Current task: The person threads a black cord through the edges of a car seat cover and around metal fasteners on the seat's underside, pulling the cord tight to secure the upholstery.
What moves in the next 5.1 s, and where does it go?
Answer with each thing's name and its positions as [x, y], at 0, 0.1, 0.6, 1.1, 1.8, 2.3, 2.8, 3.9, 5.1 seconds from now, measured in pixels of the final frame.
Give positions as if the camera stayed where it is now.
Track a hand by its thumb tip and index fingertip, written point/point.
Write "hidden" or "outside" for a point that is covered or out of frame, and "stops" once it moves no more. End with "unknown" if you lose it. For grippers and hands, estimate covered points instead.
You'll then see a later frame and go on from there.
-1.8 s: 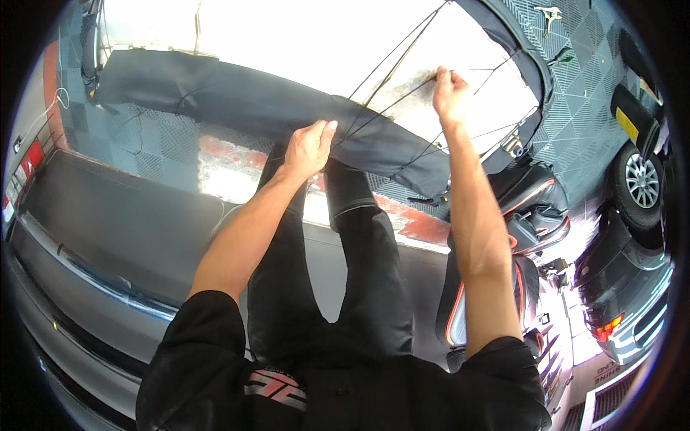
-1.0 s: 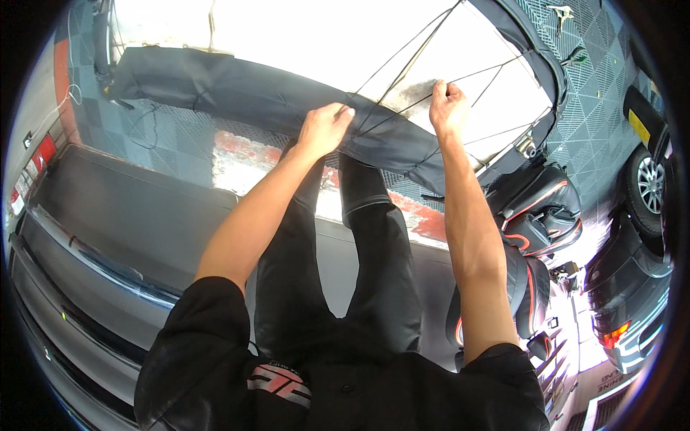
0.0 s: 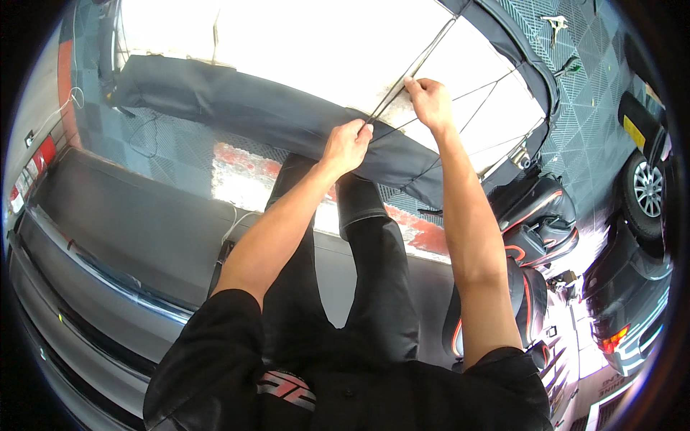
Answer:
black cord: [401, 86] [394, 89] [389, 111] [371, 101] [274, 124] [286, 125] [287, 136] [140, 195] [141, 164]
left hand: [371, 126]/[364, 136] [370, 126]/[363, 137] [330, 156]/[330, 165] [321, 162]/[321, 169] [218, 189]/[212, 190] [296, 143]/[291, 143] [277, 155]/[284, 149] [104, 181]/[108, 176] [47, 256]/[53, 246]
right hand: [406, 81]/[410, 92] [398, 91]/[401, 99] [406, 93]/[401, 105] [403, 62]/[412, 52] [295, 124]/[305, 122] [289, 127]/[303, 126] [299, 134]/[309, 133] [255, 144]/[251, 130] [245, 97]/[258, 96]

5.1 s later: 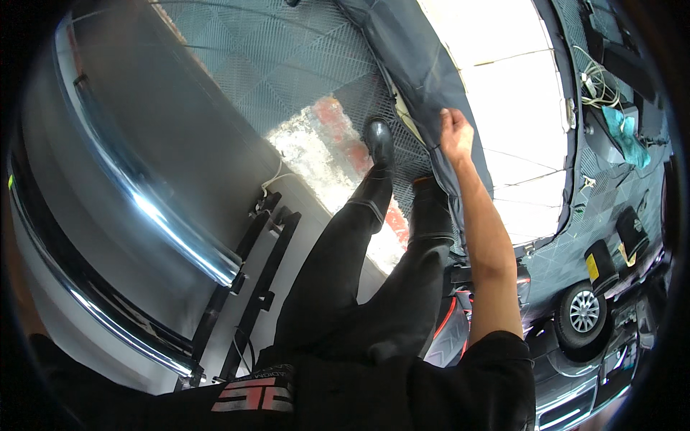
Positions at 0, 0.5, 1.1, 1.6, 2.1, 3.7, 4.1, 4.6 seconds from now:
black cord: [399, 88] [478, 70] [460, 82] [493, 108] [549, 114] [565, 169] [581, 133] [583, 127]
left hand: [68, 52]/[80, 48] [290, 110]/[287, 105] [421, 156]/[420, 162] [427, 154]/[424, 162] [460, 98]/[453, 97] [577, 117]/[570, 113] [579, 97]/[579, 102] [571, 119]/[568, 124]
right hand: [451, 110]/[451, 115] [498, 100]/[488, 105] [473, 92]/[466, 102] [506, 64]/[499, 70] [587, 79]/[579, 78] [608, 161]/[601, 155] [598, 152]/[591, 148] [600, 145]/[593, 141]

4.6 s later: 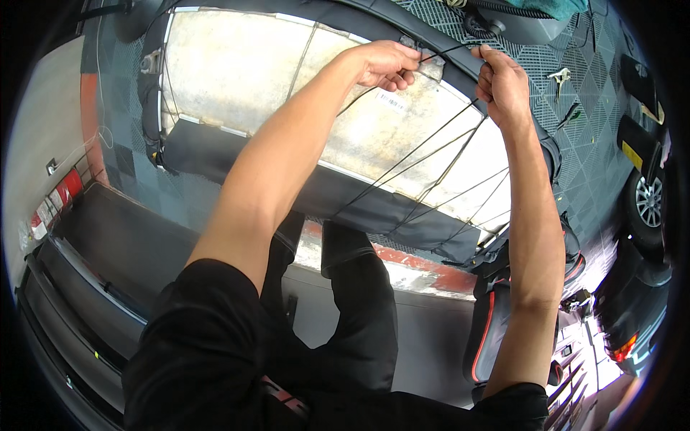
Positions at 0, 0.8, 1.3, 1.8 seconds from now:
black cord: [444, 52] [332, 64] [360, 133] [198, 131]
left hand: [421, 62]/[429, 69] [171, 16]/[168, 20] unknown
right hand: [484, 49]/[473, 54] [405, 13]/[400, 14] [375, 23]/[386, 15] [308, 84]/[320, 78]

